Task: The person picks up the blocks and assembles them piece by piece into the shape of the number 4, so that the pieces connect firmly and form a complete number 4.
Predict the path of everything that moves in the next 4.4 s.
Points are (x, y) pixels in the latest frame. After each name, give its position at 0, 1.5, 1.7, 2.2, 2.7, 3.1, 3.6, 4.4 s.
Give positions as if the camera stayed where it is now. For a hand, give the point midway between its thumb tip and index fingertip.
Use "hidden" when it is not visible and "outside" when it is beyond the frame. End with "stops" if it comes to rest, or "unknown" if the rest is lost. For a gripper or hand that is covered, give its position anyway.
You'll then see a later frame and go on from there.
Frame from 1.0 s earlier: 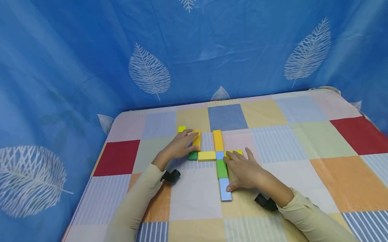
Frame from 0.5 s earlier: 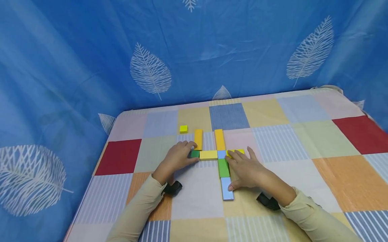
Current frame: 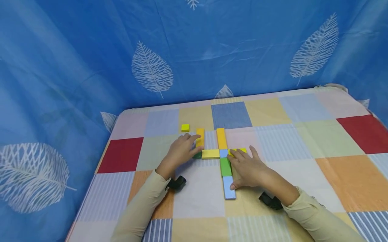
small yellow cube: (186, 128) (186, 128) (186, 127) (190, 126) (203, 124) (205, 125) (204, 125) hidden
left hand: (204, 144) (202, 137) (193, 133) (194, 130) (208, 127) stops

